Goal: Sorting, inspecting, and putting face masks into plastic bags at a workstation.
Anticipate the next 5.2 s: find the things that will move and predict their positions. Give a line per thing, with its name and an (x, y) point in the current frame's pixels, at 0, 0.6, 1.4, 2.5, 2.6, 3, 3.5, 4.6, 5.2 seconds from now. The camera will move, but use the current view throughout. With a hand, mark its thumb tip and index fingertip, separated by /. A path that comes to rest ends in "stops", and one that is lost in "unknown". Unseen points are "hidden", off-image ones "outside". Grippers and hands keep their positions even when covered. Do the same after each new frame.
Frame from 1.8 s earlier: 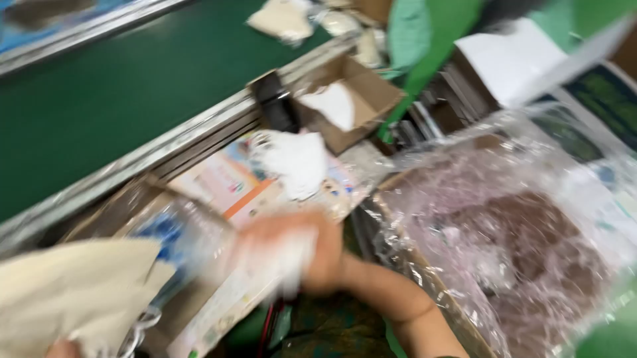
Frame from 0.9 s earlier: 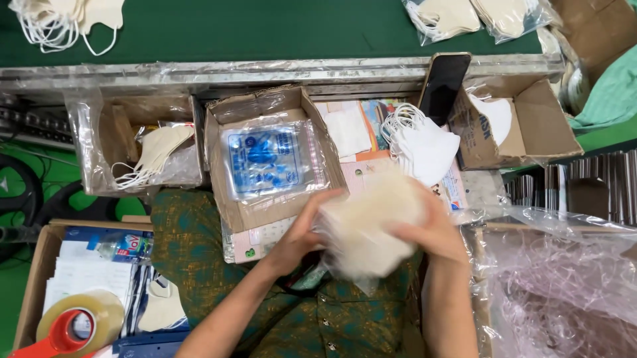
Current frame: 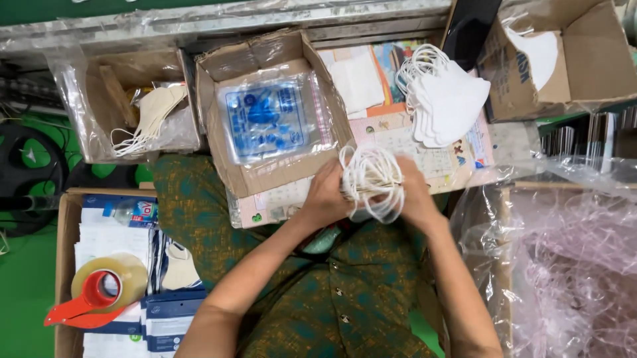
stack of cream face masks: (372, 182) (383, 205) (397, 174) (415, 162) (413, 162) (443, 176) (379, 211) (393, 203) (394, 210)
clear plastic bag with blue print: (271, 119) (271, 119) (269, 116) (398, 163) (396, 163) (435, 175) (379, 207) (390, 197) (391, 203)
left hand: (368, 200)/(365, 175) (362, 204)/(365, 202) (301, 117)/(301, 113) (389, 190)/(395, 163) (386, 187)/(379, 163) (388, 198)/(396, 177) (385, 196)/(396, 169) (388, 191)/(392, 134) (384, 190)/(393, 141)
right hand: (377, 196)/(395, 157) (365, 202)/(380, 149) (381, 192)/(395, 156) (430, 173)/(439, 162) (420, 186)/(434, 176) (401, 191)/(396, 174) (390, 201)/(389, 188) (636, 201)/outside (435, 199)/(430, 169)

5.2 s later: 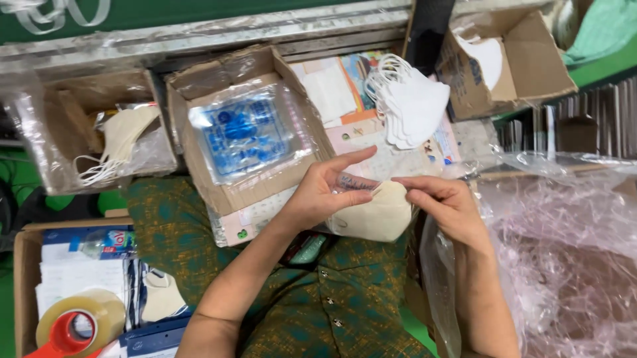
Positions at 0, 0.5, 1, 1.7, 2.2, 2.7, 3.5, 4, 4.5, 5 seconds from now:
stack of cream face masks: (376, 214) (356, 224) outside outside stops
stack of cream face masks: outside outside outside outside (452, 278) (352, 195) (339, 210) (343, 196) (365, 201) (287, 191)
clear plastic bag with blue print: (373, 207) (355, 216) outside outside stops
left hand: (365, 194)/(370, 146) (322, 174)/(335, 179) outside (191, 2)/outside (305, 186)/(308, 141) (364, 212)/(353, 160) (352, 203)/(337, 158) (330, 177)/(336, 164) (241, 117)/(241, 115) (279, 161)/(280, 158)
right hand: (414, 199)/(406, 171) (429, 193)/(414, 191) (403, 33)/(424, 30) (387, 101)/(393, 77) (426, 190)/(426, 139) (384, 182)/(401, 156) (354, 203)/(355, 171) (350, 205)/(353, 166) (375, 190)/(391, 169) (331, 169)/(339, 142)

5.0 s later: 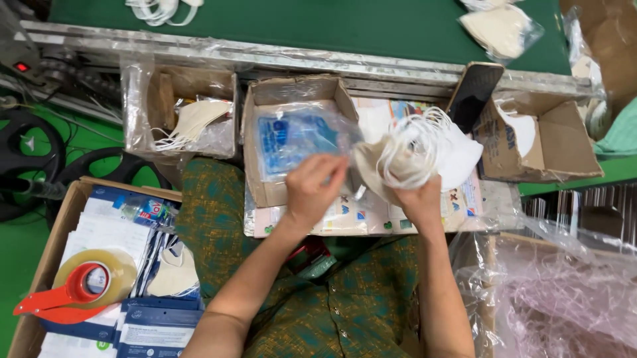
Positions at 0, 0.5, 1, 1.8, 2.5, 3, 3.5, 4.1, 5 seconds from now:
stack of cream face masks: (398, 161) (434, 218) (416, 226) (409, 242) (411, 251) (426, 238) (410, 255) (404, 199) (568, 10)
clear plastic bag with blue print: (304, 141) (417, 210) (408, 230) (410, 233) (407, 244) (422, 232) (408, 247) (402, 191) (573, 10)
left hand: (343, 162)/(344, 159) (419, 227)/(433, 195) (408, 243)/(415, 214) (414, 230)/(430, 198) (415, 239)/(430, 191) (425, 226)/(433, 182) (392, 217)/(412, 206) (388, 161)/(382, 141) (325, 71)/(320, 45)
right hand: (385, 180)/(395, 159) (450, 220)/(451, 209) (419, 231)/(426, 216) (454, 219)/(457, 208) unknown

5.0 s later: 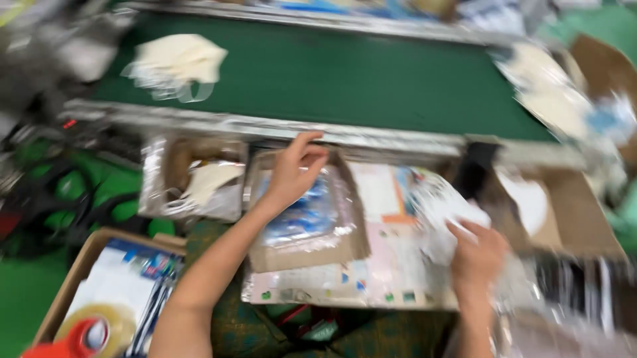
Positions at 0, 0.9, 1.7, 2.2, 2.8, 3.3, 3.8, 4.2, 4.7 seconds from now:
stack of cream face masks: (179, 62) (324, 112) (408, 281) (376, 303) (396, 288) (430, 297) (398, 260) (382, 281) (424, 314)
clear plastic bag with blue print: (301, 211) (301, 211) (301, 211) (301, 211) (301, 211) (297, 210) (295, 217) (380, 277) (406, 302)
left hand: (320, 157)/(317, 135) (307, 130)/(312, 114) (389, 336)/(393, 270) (370, 306)/(368, 271) (369, 281)/(371, 264) (314, 195)/(312, 195) (326, 222)/(325, 222) (370, 270)/(364, 234) (384, 312)/(393, 262)
right hand: (445, 250)/(435, 234) (419, 232)/(441, 203) (439, 298)/(448, 283) (382, 308)/(391, 274) (378, 314)/(390, 281) (411, 306)/(428, 290) (384, 276)/(401, 252) (386, 278)/(396, 259) (419, 324)/(425, 303)

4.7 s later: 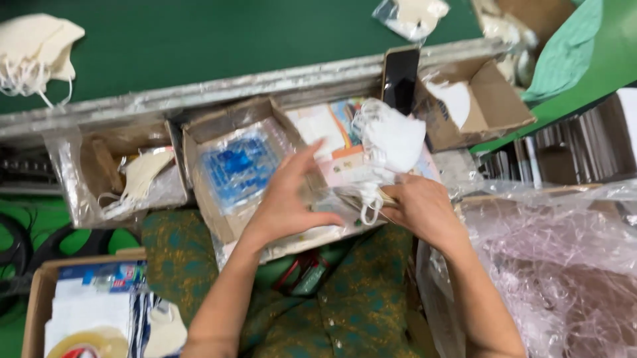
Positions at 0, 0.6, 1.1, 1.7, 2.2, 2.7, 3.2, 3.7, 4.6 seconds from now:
stack of cream face masks: (378, 199) (367, 215) (371, 226) (373, 236) (380, 216) (375, 237) (369, 233) outside hidden
clear plastic bag with blue print: (363, 199) (365, 209) (370, 217) (370, 229) (378, 210) (371, 231) (369, 226) outside hidden
left hand: (344, 209)/(341, 165) (361, 217)/(367, 187) (367, 216)/(376, 178) (371, 227)/(379, 178) (372, 209)/(368, 160) (348, 208)/(360, 183) (339, 197)/(334, 200) (247, 146)/(237, 121) (179, 58)/(163, 35)
right hand: (378, 211)/(379, 193) (383, 215)/(390, 202) (387, 213)/(384, 200) (486, 204)/(489, 199) (563, 265)/(573, 252) (418, 219)/(408, 202) (412, 212)/(426, 217) (491, 85)/(514, 59) (371, 168)/(366, 173)

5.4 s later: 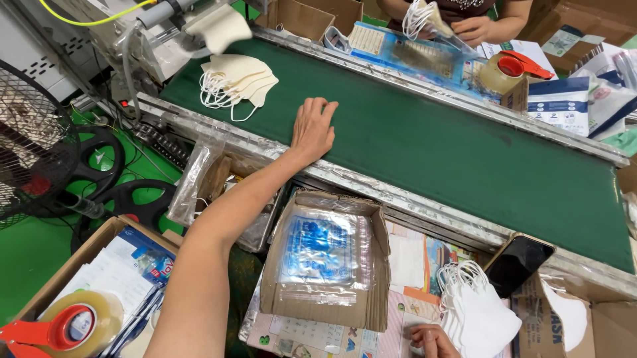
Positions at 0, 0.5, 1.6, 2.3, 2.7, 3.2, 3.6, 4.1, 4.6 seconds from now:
stack of cream face masks: (239, 80) (239, 80) outside (380, 357) outside outside outside outside outside
clear plastic bag with blue print: (322, 249) (322, 249) (322, 249) (322, 249) (322, 249) (322, 249) (322, 249) (328, 274) (334, 274)
left hand: (331, 129)/(336, 104) (328, 121)/(324, 73) outside/(411, 314) outside outside outside (382, 270)/(380, 263) (375, 290)/(374, 279) (367, 281)/(365, 277)
right hand: (429, 329)/(419, 334) (427, 332)/(418, 337) outside outside outside outside outside outside outside

